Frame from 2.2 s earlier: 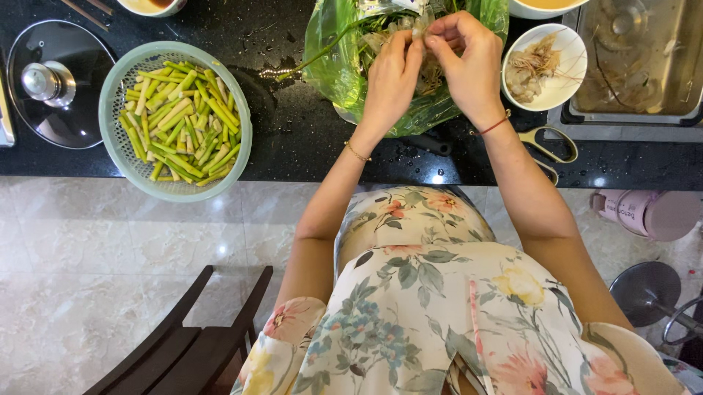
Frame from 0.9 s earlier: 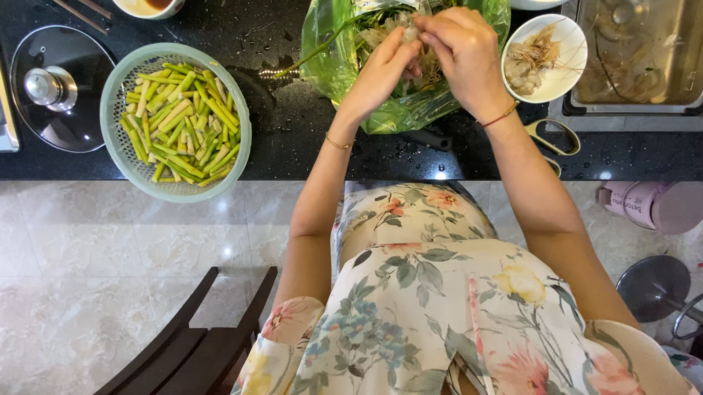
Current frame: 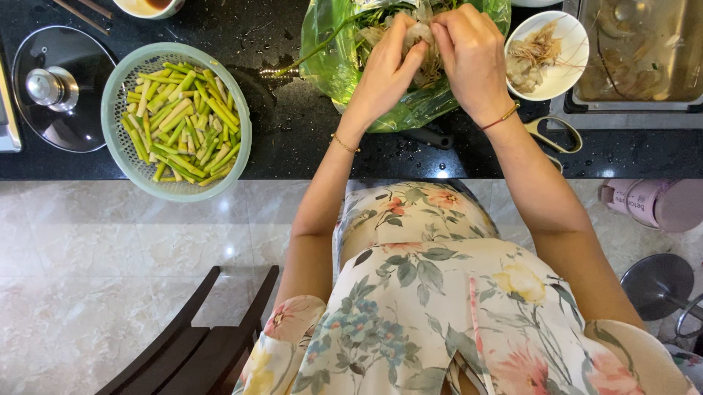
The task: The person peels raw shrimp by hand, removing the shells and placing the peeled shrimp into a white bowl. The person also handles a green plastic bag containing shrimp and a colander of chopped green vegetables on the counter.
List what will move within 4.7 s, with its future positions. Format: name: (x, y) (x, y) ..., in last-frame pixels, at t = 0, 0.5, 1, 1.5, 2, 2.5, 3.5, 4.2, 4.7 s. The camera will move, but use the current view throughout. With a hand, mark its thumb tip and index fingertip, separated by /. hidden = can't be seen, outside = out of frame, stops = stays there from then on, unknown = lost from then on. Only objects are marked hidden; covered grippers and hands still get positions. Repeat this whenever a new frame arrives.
raw grey shrimp: (418, 33) (421, 29) (412, 24) (413, 26) (411, 25) (415, 26) (418, 31) (410, 20) (406, 22)
left hand: (420, 46)/(416, 29) (420, 41)/(419, 29) (411, 36)/(411, 29) (417, 38)/(416, 25) (418, 34)/(419, 24) (417, 33)/(419, 23) (411, 43)/(416, 21) (408, 32)/(410, 20) (405, 30)/(410, 20)
right hand: (439, 29)/(443, 29) (445, 24)/(451, 28) (434, 33)/(432, 18) (429, 35)/(427, 18) (427, 28)/(425, 16) (439, 16)/(433, 15) (441, 17)/(438, 18) (433, 33)/(435, 29) (437, 37)/(447, 35)

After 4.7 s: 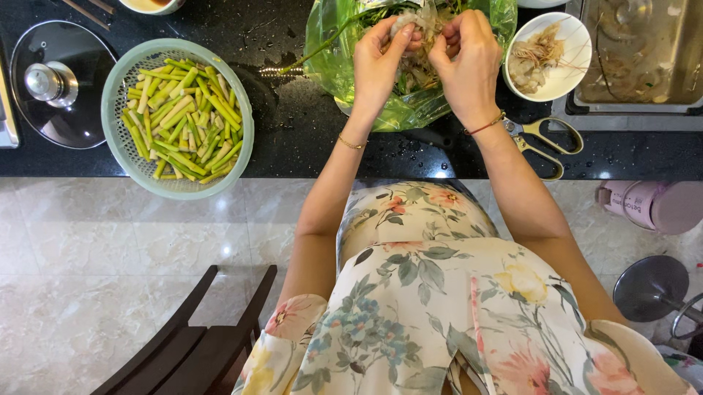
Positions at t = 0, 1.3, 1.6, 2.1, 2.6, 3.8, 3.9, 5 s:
raw grey shrimp: (410, 21) (398, 21) (404, 23) (395, 27) (406, 35) (486, 39) (486, 40) (479, 44)
left hand: (408, 29)/(413, 19) (397, 29)/(407, 25) (401, 34)/(414, 33) (394, 36)/(403, 32) (395, 24)/(419, 14) (473, 45)/(472, 41) (469, 46)/(469, 43) (463, 50)/(466, 40)
right hand: (441, 37)/(451, 34) (445, 33)/(444, 25) (425, 36)/(425, 31) (446, 32)/(452, 35) (455, 43)/(460, 28) (513, 49)/(517, 47) (513, 48)/(516, 47) (513, 53)/(512, 52)

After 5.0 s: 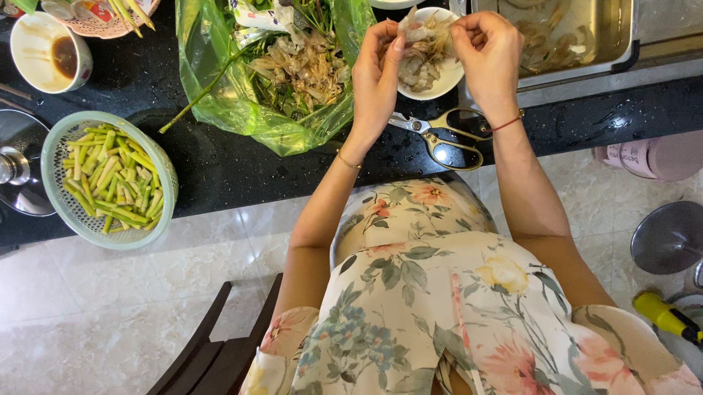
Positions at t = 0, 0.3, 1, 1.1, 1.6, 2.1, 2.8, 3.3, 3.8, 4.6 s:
raw grey shrimp: (417, 30) (401, 29) (420, 60) (428, 66) hidden hidden hidden hidden hidden hidden
raw grey shrimp: hidden hidden hidden hidden hidden (510, 11) outside (351, 33) (367, 28) (417, 8)
left hand: (398, 41)/(402, 29) (384, 40)/(388, 26) (426, 86)/(422, 63) (429, 87)/(425, 68) (449, 92)/(449, 77) (450, 90)/(447, 77) (449, 65)/(452, 55) (349, 49)/(341, 35) (359, 52)/(356, 35) (321, 33)/(320, 29)
right hand: (458, 28)/(458, 27) (465, 21)/(466, 21) (554, 19)/(565, 17) (567, 29)/(576, 25) (519, 33)/(525, 17) (504, 23)/(513, 3) (571, 17)/(581, 14) (372, 42)/(365, 17) (379, 29)/(378, 27) (430, 2)/(426, 5)

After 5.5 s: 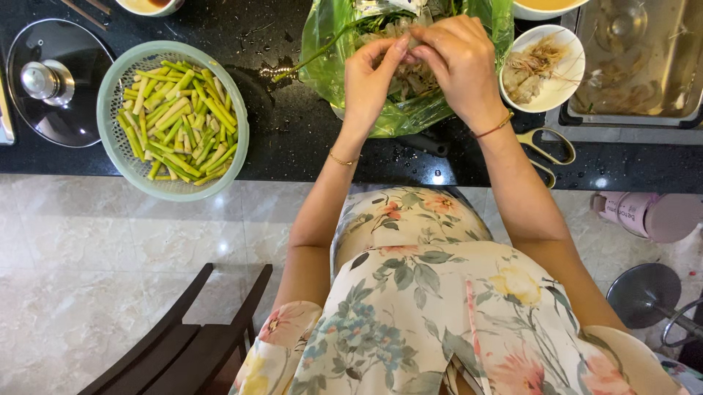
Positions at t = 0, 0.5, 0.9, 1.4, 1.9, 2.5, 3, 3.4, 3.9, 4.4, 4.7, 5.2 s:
raw grey shrimp: (411, 46) (427, 47) (425, 36) (421, 32) (422, 31) (424, 34) (415, 42) (416, 42) (417, 40) stops
left hand: (402, 44)/(410, 45) (414, 44)/(420, 45) (416, 43)/(400, 43) (427, 53)/(415, 37) (428, 50)/(424, 41) (417, 45)/(420, 50) (411, 46)/(407, 61) (420, 53)/(412, 50) (422, 48)/(417, 49) (421, 47)/(416, 45) (424, 49)/(418, 43) (426, 49)/(423, 42)
right hand: (418, 50)/(419, 35) (436, 32)/(438, 30) (434, 35)/(435, 31) (437, 38)/(435, 30) (435, 35)/(437, 30) (458, 19)/(459, 19) (432, 44)/(430, 35) (433, 45)/(435, 40) (436, 43)/(434, 38) (439, 41)/(441, 38) (441, 41)/(439, 34) (440, 44)/(442, 41)

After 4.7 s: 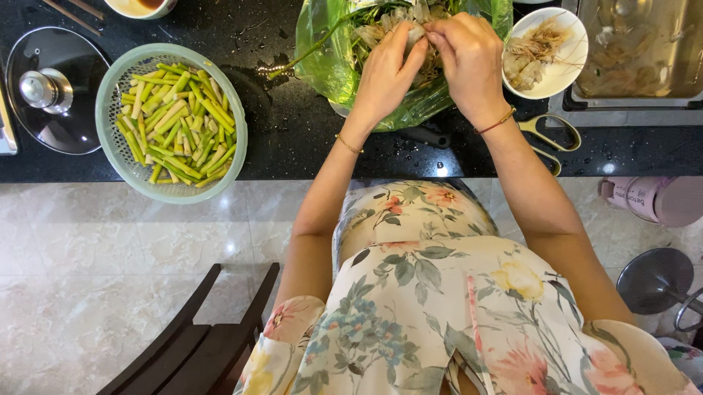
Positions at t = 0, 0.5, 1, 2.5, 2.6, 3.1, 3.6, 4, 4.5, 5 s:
left hand: (421, 45)/(415, 38) (422, 44)/(420, 38) (423, 41)/(419, 37) (424, 45)/(422, 41) (423, 46)/(422, 42) (425, 46)/(420, 49) (426, 42)/(430, 47) (423, 46)/(424, 42) (423, 37)/(422, 25) (422, 32)/(420, 25)
right hand: (437, 36)/(435, 29) (437, 39)/(439, 36) (436, 37)/(437, 33) (445, 28)/(452, 30) (448, 27)/(454, 29) (450, 19)/(454, 26) (451, 17)/(453, 23) (440, 36)/(437, 19) (439, 35)/(439, 28) (437, 34)/(439, 30)

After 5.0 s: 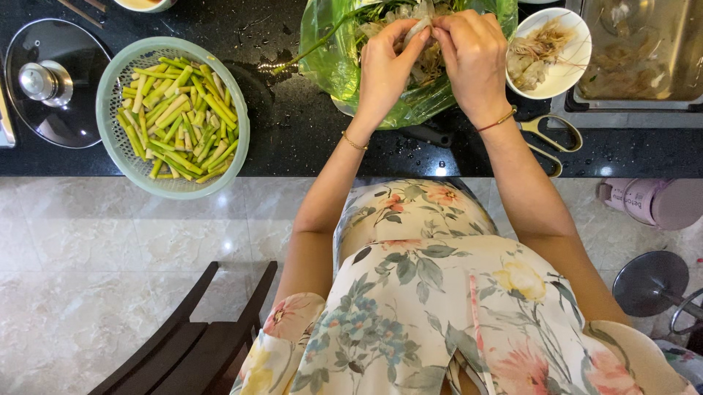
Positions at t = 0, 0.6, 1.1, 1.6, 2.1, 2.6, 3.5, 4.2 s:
raw grey shrimp: (420, 27) (423, 29) (417, 24) (420, 26) (404, 21) (409, 31) (499, 42) (486, 46)
left hand: (426, 30)/(423, 23) (422, 36)/(424, 28) (420, 31)/(424, 26) (413, 29)/(424, 26) (399, 23)/(412, 24) (394, 19)/(411, 9) (488, 39)/(484, 31) (479, 38)/(480, 32)
right hand: (440, 33)/(442, 28) (443, 23)/(445, 25) (430, 42)/(449, 31) (436, 40)/(439, 31) (448, 37)/(456, 39) (447, 37)/(451, 29) (520, 50)/(523, 51) (494, 57)/(498, 50)

